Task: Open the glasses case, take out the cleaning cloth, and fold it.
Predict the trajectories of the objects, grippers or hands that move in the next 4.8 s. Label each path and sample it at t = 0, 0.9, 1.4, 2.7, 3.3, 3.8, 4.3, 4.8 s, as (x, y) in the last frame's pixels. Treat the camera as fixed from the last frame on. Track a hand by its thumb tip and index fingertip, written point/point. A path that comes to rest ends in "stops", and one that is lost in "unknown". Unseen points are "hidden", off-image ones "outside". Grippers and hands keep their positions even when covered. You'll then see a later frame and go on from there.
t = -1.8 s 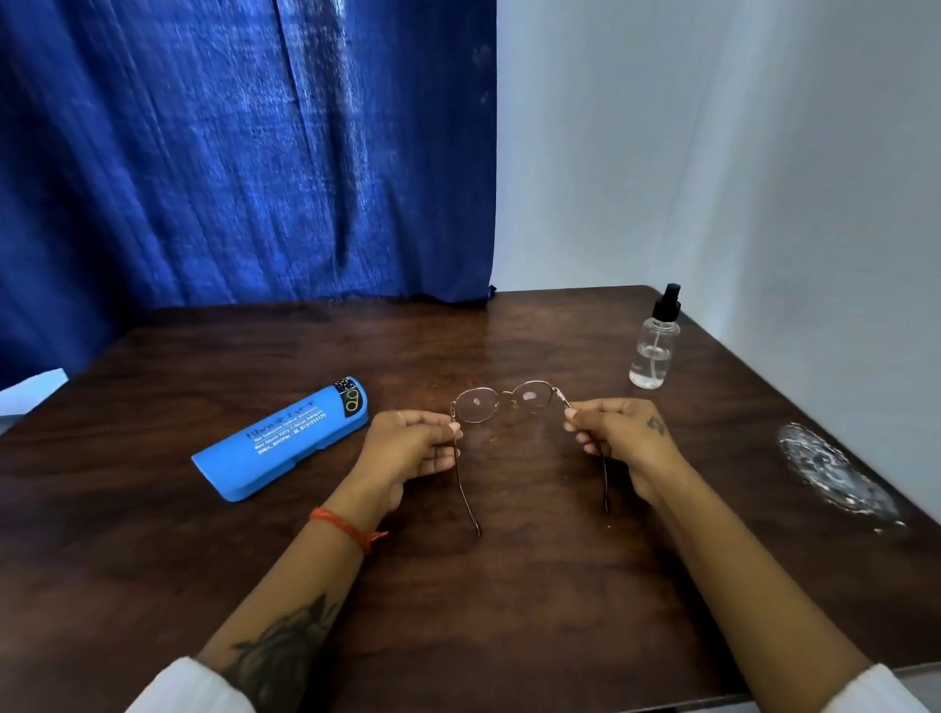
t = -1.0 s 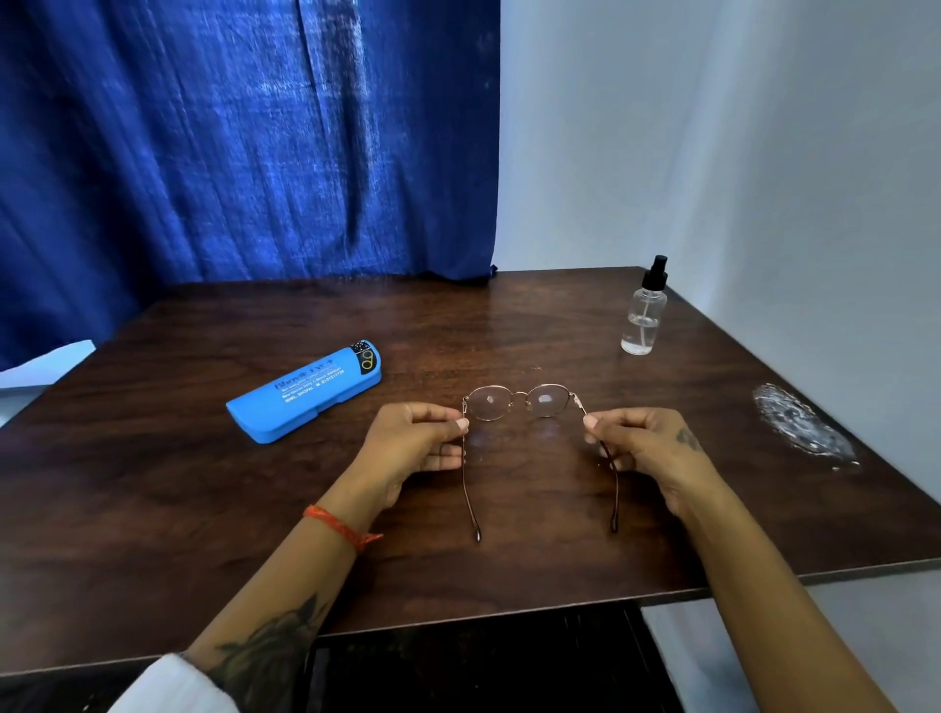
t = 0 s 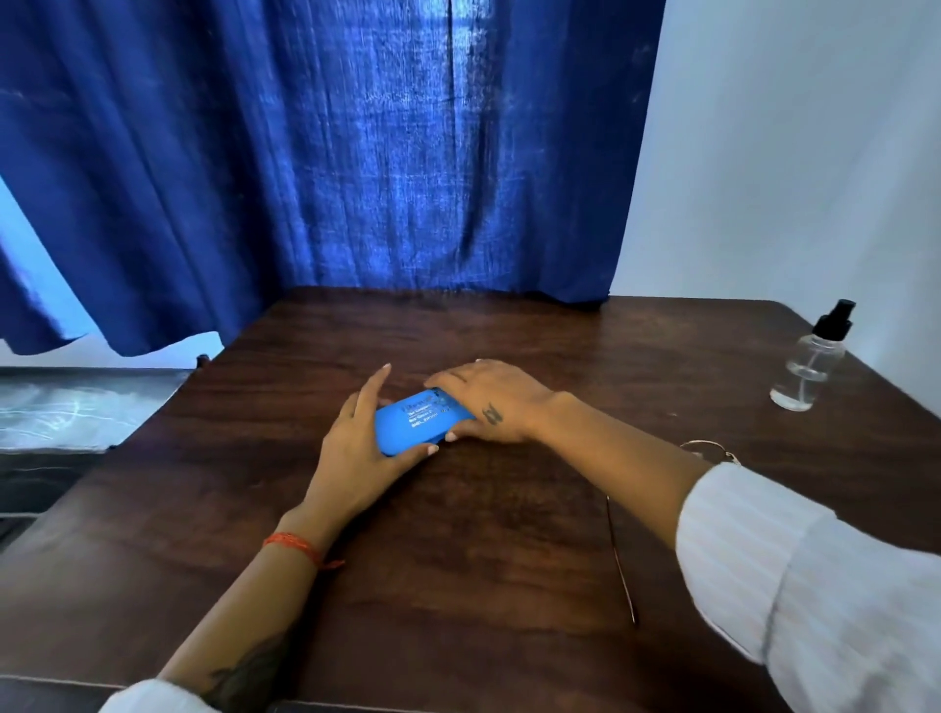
blue glasses case: (426, 416) (444, 422) (444, 412) (457, 426) stops
yellow cleaning cloth: hidden (448, 436) (448, 436) (556, 411) (595, 481) (547, 542) (462, 513) (505, 506)
left hand: (436, 447)/(388, 362) (442, 469)/(395, 361) (437, 467)/(393, 353) (443, 461)/(428, 419) (584, 469)/(553, 460) (518, 496)/(495, 490) (474, 454)/(464, 445) (452, 467)/(435, 424)
right hand: (440, 433)/(422, 376) (446, 385)/(440, 369) (446, 368)/(444, 351) (579, 349)/(577, 348) (596, 408)/(597, 406) (565, 503)/(548, 488) (524, 535)/(511, 472) (544, 515)/(557, 516)

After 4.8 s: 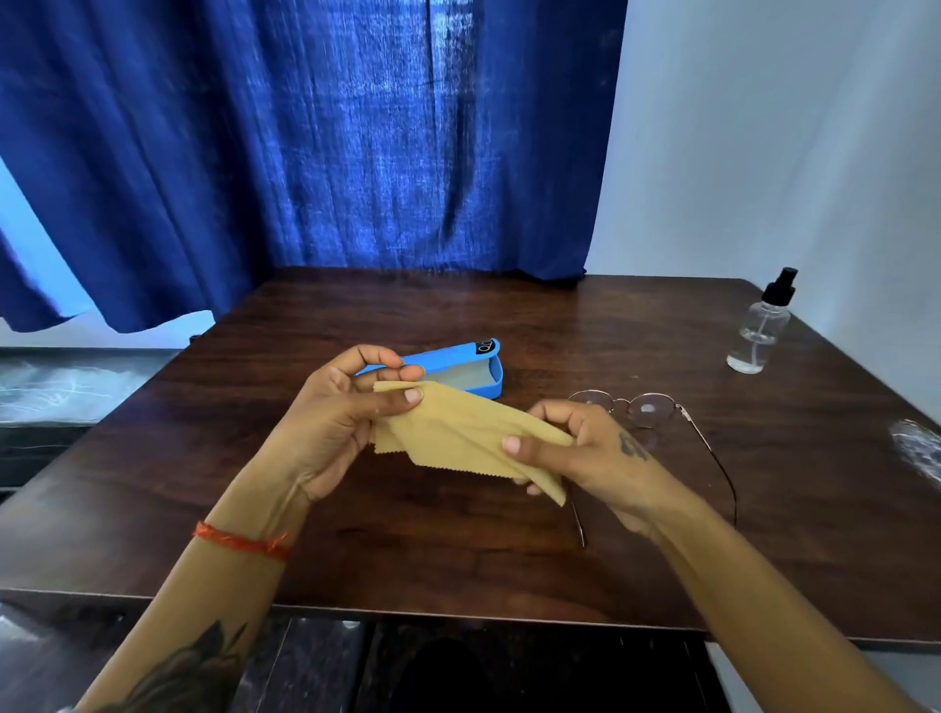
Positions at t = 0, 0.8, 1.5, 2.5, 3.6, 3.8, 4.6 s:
yellow cleaning cloth: (465, 435) (469, 485) (475, 467) (457, 494) (472, 490) (473, 491) (574, 473)
left hand: (418, 402)/(403, 365) (429, 458)/(428, 443) (480, 418)/(472, 421) (442, 419)/(450, 411) (438, 496)/(447, 498) (452, 469)/(453, 445) (552, 473)/(549, 445)
right hand: (500, 445)/(512, 446) (512, 417)/(513, 410) (493, 405)/(492, 393) (478, 429)/(464, 416) (507, 504)/(479, 498) (509, 454)/(478, 440) (589, 467)/(597, 449)

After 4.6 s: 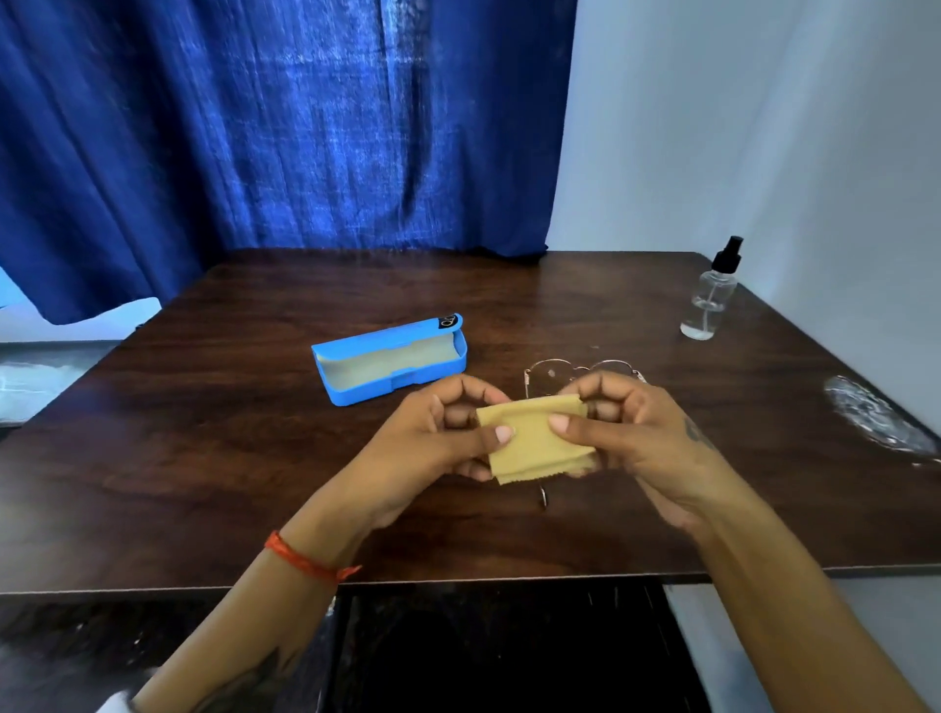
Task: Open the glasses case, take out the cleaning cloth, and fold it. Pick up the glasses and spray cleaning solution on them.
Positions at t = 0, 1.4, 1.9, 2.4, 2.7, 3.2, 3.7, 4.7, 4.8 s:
yellow cleaning cloth: (535, 438) (594, 508) stops
clear spray bottle with black cap: (712, 291) (712, 291) (712, 291) (712, 291) (712, 291) (712, 291) (719, 283) (731, 379) (730, 378)
left hand: (513, 437)/(509, 411) (525, 330)/(600, 288) (536, 370)/(542, 378) (519, 353)/(526, 343) (524, 362)/(526, 342) (796, 332)/(802, 265) (741, 276)/(712, 278) (713, 398)/(717, 372) (665, 382)/(674, 368)
right hand: (548, 428)/(555, 411) (704, 349)/(684, 298) (646, 374)/(635, 362) (623, 362)/(620, 352) (619, 374)/(618, 361) (737, 296)/(756, 250) (712, 291)/(717, 277) (711, 392)/(763, 341) (730, 387)/(769, 355)

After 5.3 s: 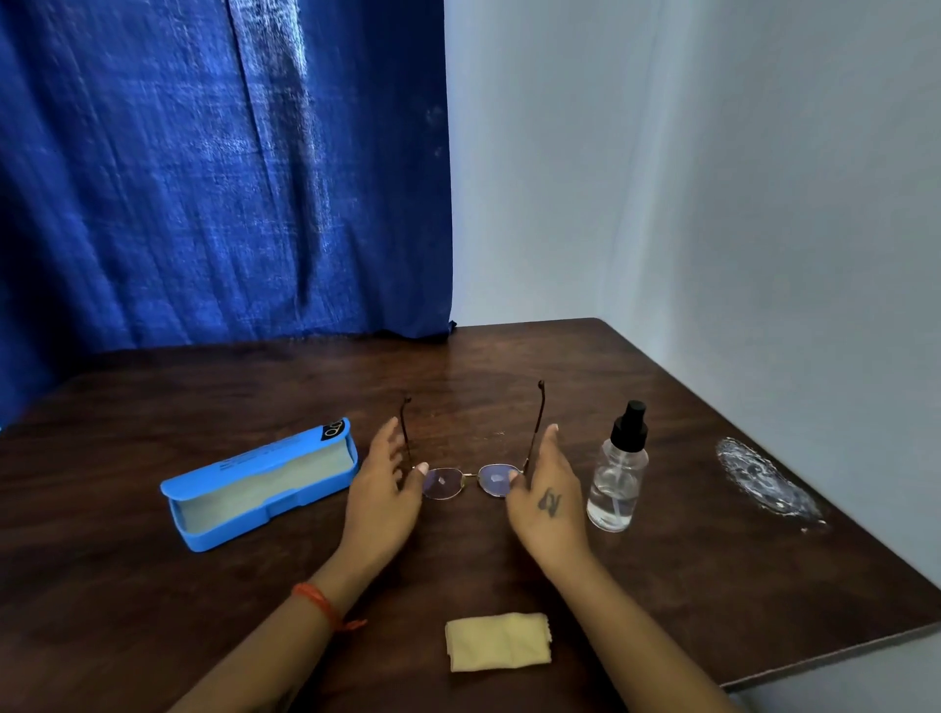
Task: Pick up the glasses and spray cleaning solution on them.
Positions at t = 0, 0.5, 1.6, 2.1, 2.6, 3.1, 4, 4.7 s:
metal-rimmed eyeglasses: (470, 476) (452, 466) (439, 442) (464, 432) (464, 398) (473, 407) (468, 409) (461, 408)
clear spray bottle with black cap: (619, 470) (619, 470) (588, 460) (587, 465) (542, 487) (513, 491) (550, 476) (600, 422)
left hand: (425, 468)/(399, 418) (395, 456)/(395, 432) (412, 455)/(409, 440) (423, 435)/(420, 423) (425, 400)/(424, 392) (424, 417)/(424, 413) (419, 419)/(416, 415) (415, 414)/(410, 409)
right hand: (517, 467)/(556, 418) (519, 440)/(515, 418) (569, 443)/(623, 367) (564, 432)/(547, 365) (496, 473)/(528, 377) (481, 476)/(485, 405) (517, 455)/(537, 394) (572, 408)/(641, 335)

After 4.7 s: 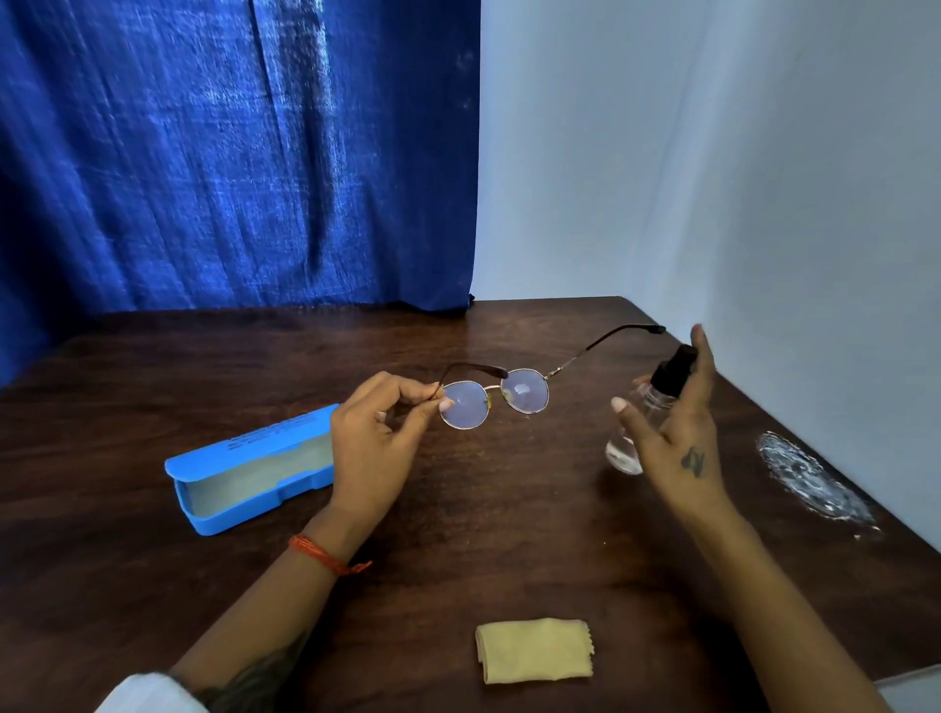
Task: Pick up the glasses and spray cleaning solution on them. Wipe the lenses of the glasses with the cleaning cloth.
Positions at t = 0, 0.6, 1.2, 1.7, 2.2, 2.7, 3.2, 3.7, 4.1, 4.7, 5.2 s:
metal-rimmed eyeglasses: (494, 391) (493, 396) (495, 389) (498, 402) (494, 397) (494, 401) (493, 406) (495, 412) (496, 402) stops
yellow cleaning cloth: (534, 650) (534, 650) (527, 465) (469, 403) (466, 404) (469, 405) (467, 410) (465, 424) stops
left hand: (443, 397)/(439, 391) (443, 403)/(438, 400) (439, 408)/(433, 402) (448, 404)/(446, 402) (443, 406)/(438, 402) (445, 406)/(442, 398) (445, 407)/(440, 400) (449, 413)/(443, 404) (449, 421)/(449, 405) (445, 409)/(448, 396) (444, 412)/(444, 398)
right hand: (616, 396)/(702, 318) (615, 420)/(674, 361) (509, 468)/(516, 441) (469, 414)/(463, 398) (484, 421)/(463, 400) (478, 424)/(466, 406) (474, 429)/(468, 415) (453, 452)/(459, 428) (472, 433)/(459, 422) (470, 437)/(462, 419) (465, 438)/(453, 408)

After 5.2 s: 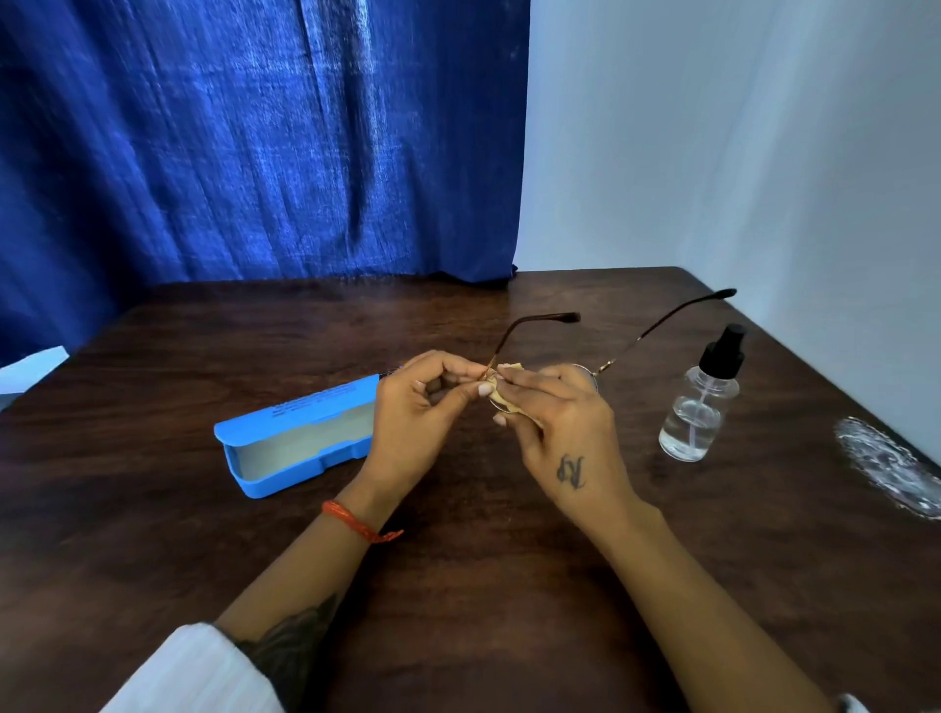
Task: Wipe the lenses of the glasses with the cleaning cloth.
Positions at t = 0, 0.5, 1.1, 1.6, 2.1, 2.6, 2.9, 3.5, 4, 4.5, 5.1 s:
metal-rimmed eyeglasses: (538, 376) (529, 389) (525, 381) (526, 377) (526, 377) (526, 378) (521, 375) (527, 378) (517, 379) (512, 366) (511, 362)
yellow cleaning cloth: (507, 393) (492, 407) (536, 361) (489, 389) (490, 385) (494, 376) (490, 396) (503, 380) (486, 397) (571, 380) (579, 381)
left hand: (486, 385)/(487, 370) (479, 377)/(477, 364) (468, 366)/(467, 354) (468, 367)/(467, 353) (467, 365)/(470, 351) (471, 366)/(473, 356) (463, 361)/(466, 350) (465, 366)/(471, 354) (459, 358)/(461, 347) (448, 345)/(441, 332) (434, 338)/(447, 324)
right hand: (508, 412)/(496, 381) (509, 419)/(486, 397) (528, 372)/(542, 352) (509, 411)/(491, 390) (486, 387)/(474, 372) (488, 373)/(482, 356) (488, 397)/(479, 376) (503, 402)/(499, 398) (500, 409)/(482, 384) (583, 385)/(583, 358) (586, 364)/(589, 355)

